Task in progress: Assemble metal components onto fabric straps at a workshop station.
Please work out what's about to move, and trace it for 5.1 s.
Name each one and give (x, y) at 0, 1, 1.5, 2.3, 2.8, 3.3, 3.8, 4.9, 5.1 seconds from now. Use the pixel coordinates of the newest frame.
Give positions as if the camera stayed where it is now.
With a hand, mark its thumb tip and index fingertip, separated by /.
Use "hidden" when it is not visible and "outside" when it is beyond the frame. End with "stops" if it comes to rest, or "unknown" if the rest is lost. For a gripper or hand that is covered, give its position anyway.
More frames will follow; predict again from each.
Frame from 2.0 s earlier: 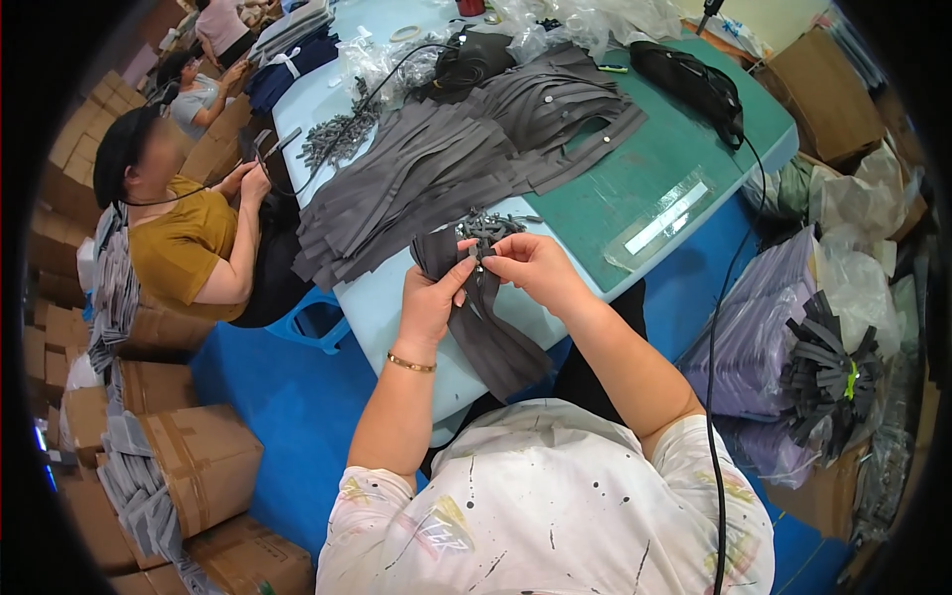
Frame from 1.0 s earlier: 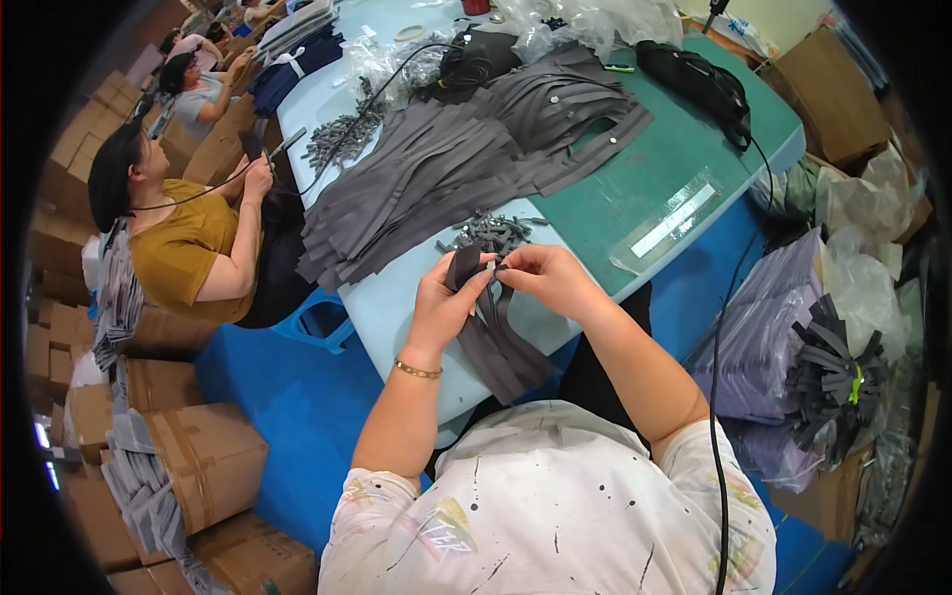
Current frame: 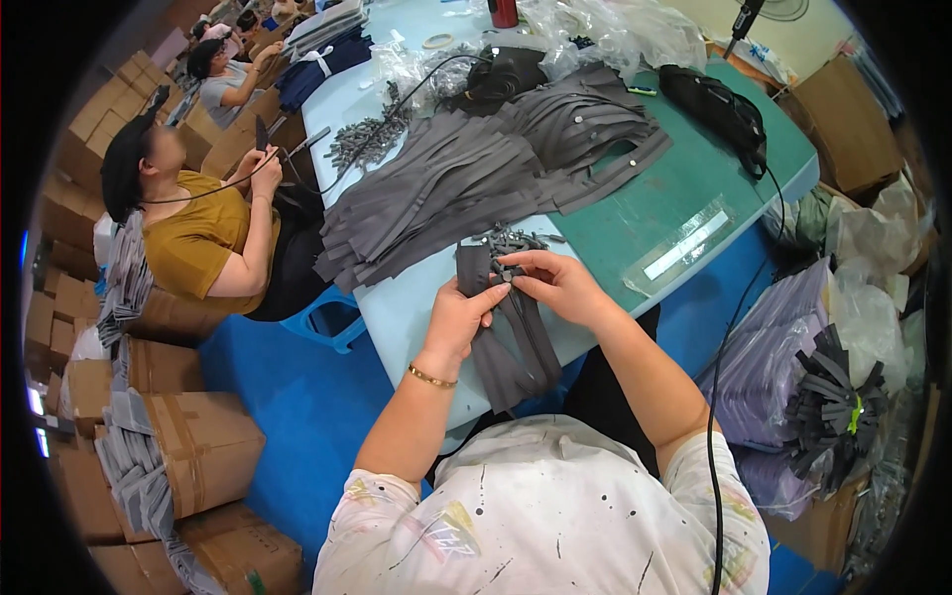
bunch of grey zipper straps: (500, 339) (500, 333) (503, 334) (510, 351) (514, 355) stops
left hand: (505, 287)/(497, 281) (510, 289)/(509, 289) (506, 279)/(505, 281) (518, 297)/(519, 294) (530, 309)/(531, 304) (534, 324)/(544, 307) (534, 318)/(539, 308) (526, 308)/(530, 299) (524, 305)/(528, 296)
right hand: (517, 281)/(503, 259) (518, 275)/(506, 259) (517, 273)/(506, 254) (527, 277)/(527, 269) (542, 297)/(542, 287) (555, 303)/(556, 294) (558, 305)/(557, 294) (535, 302)/(534, 294) (538, 308)/(537, 297)

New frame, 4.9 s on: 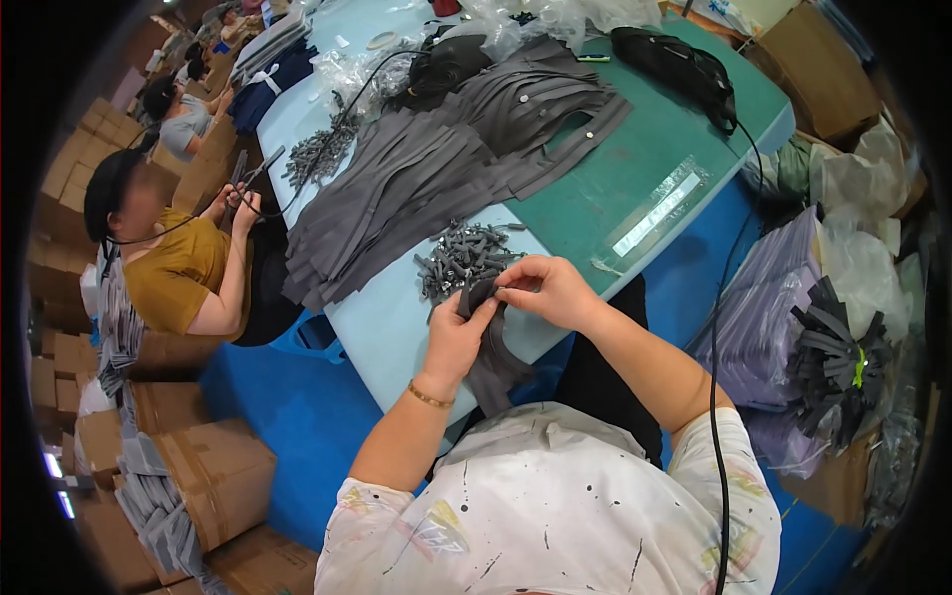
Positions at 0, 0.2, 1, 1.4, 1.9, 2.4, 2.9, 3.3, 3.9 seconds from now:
bunch of grey zipper straps: (492, 354) (493, 353) (498, 353) (502, 347) (499, 346) (501, 353) (506, 300) (486, 269) (487, 288)
left hand: (494, 301)/(498, 291) (491, 300)/(495, 289) (499, 304)/(505, 300) (505, 306)/(510, 301) (506, 304)/(509, 299) (510, 316)/(508, 308) (513, 311)/(513, 300) (466, 275)/(481, 272) (490, 290)/(518, 283)
right hand: (502, 295)/(500, 287) (506, 300)/(504, 289) (512, 306)/(508, 290) (513, 302)/(514, 290) (510, 303)/(510, 293) (510, 303)/(511, 301) (523, 236)/(526, 242) (517, 179)/(526, 197) (501, 218)/(493, 215)

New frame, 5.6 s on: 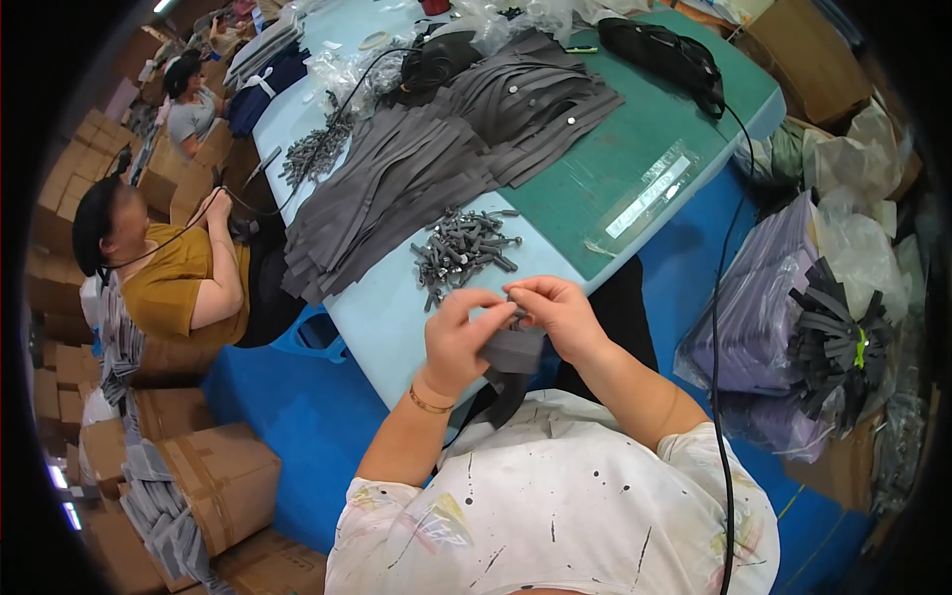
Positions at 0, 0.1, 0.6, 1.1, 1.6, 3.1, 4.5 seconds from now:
bunch of grey zipper straps: (512, 354) (470, 332) (479, 334) (468, 324) (469, 327) (471, 326) (479, 333)
metal zipper slider with grey pull: (513, 241) (513, 241) (519, 240) (483, 251) (475, 258) (484, 266) (485, 272)
left hand: (505, 318)/(508, 302) (464, 290)/(472, 291) (469, 276)/(470, 274) (464, 271)/(464, 264) (465, 273)/(465, 266) (448, 268)/(440, 243) (475, 285)/(478, 267)
right hand: (522, 286)/(512, 287) (503, 291)/(498, 288) (523, 246)/(524, 232) (498, 245)/(481, 232) (491, 250)/(478, 243) (486, 273)/(487, 255) (490, 280)/(497, 280)

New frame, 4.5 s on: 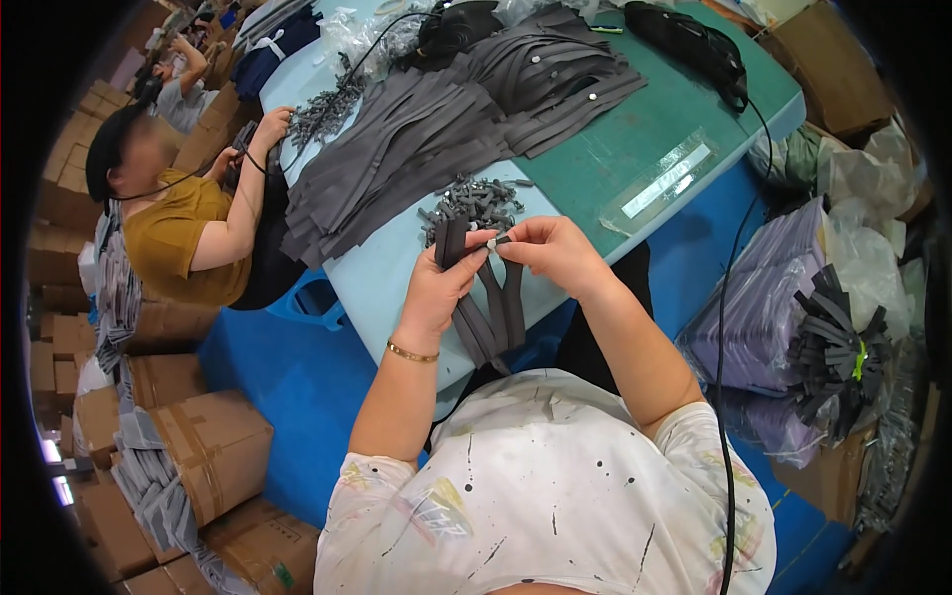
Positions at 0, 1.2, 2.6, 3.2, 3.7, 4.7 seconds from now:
bunch of grey zipper straps: (485, 305) (490, 304) (497, 313) (499, 309) (496, 316) (504, 275)
left hand: (484, 255)/(488, 237) (489, 254)/(482, 253) (506, 267)/(511, 270) (507, 260)/(514, 256) (503, 263)/(512, 260) (515, 261)/(519, 257)
right hand: (500, 251)/(507, 252) (502, 246)/(489, 229) (510, 257)/(512, 253) (510, 253)/(510, 249) (505, 263)/(508, 254) (537, 210)/(531, 221)

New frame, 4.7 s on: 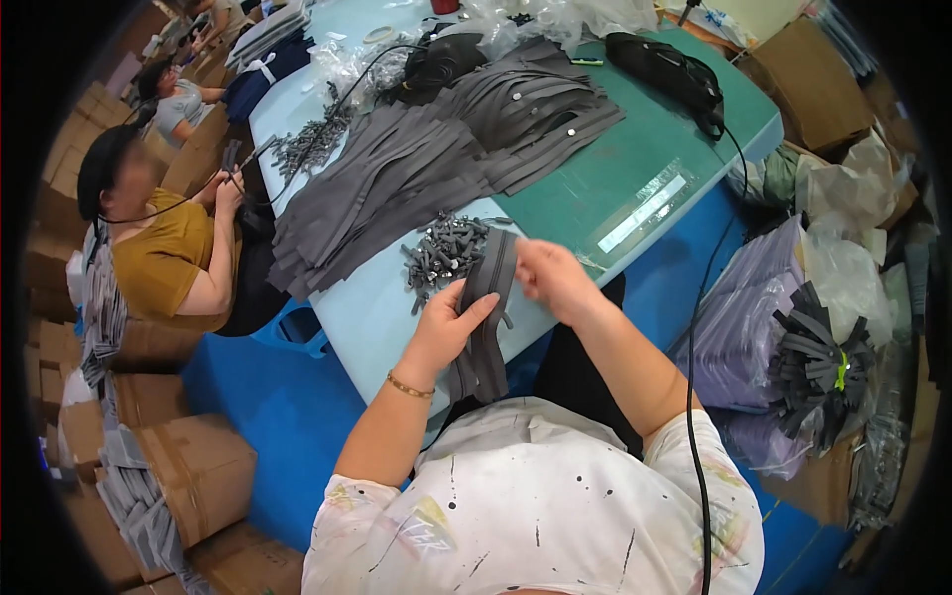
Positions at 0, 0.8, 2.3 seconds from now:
bunch of grey zipper straps: (483, 312) (480, 297) (497, 349)
left hand: (494, 299)/(498, 294) (488, 289)/(493, 285) (496, 318)/(487, 312)
right hand: (516, 249)/(509, 259) (505, 248)/(504, 251) (507, 312)/(504, 309)

